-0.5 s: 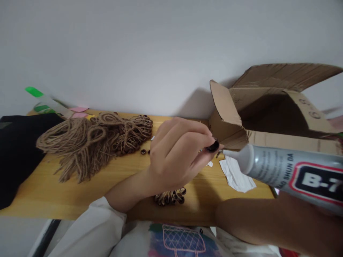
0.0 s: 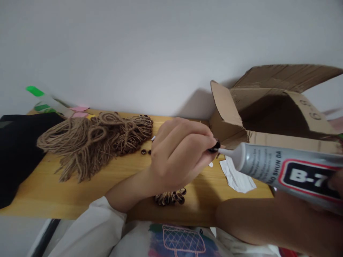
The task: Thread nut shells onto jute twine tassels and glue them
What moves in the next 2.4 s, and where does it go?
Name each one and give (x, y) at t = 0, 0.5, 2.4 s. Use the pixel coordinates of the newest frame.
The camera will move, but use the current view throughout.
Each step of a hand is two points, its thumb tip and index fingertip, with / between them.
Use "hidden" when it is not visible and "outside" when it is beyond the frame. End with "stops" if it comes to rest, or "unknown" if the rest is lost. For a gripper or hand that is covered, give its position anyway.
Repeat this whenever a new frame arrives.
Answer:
dark nut shell: (214, 147) (215, 144) (134, 163)
left hand: (214, 144)/(214, 150) (222, 145)/(220, 124) (133, 166)/(133, 158)

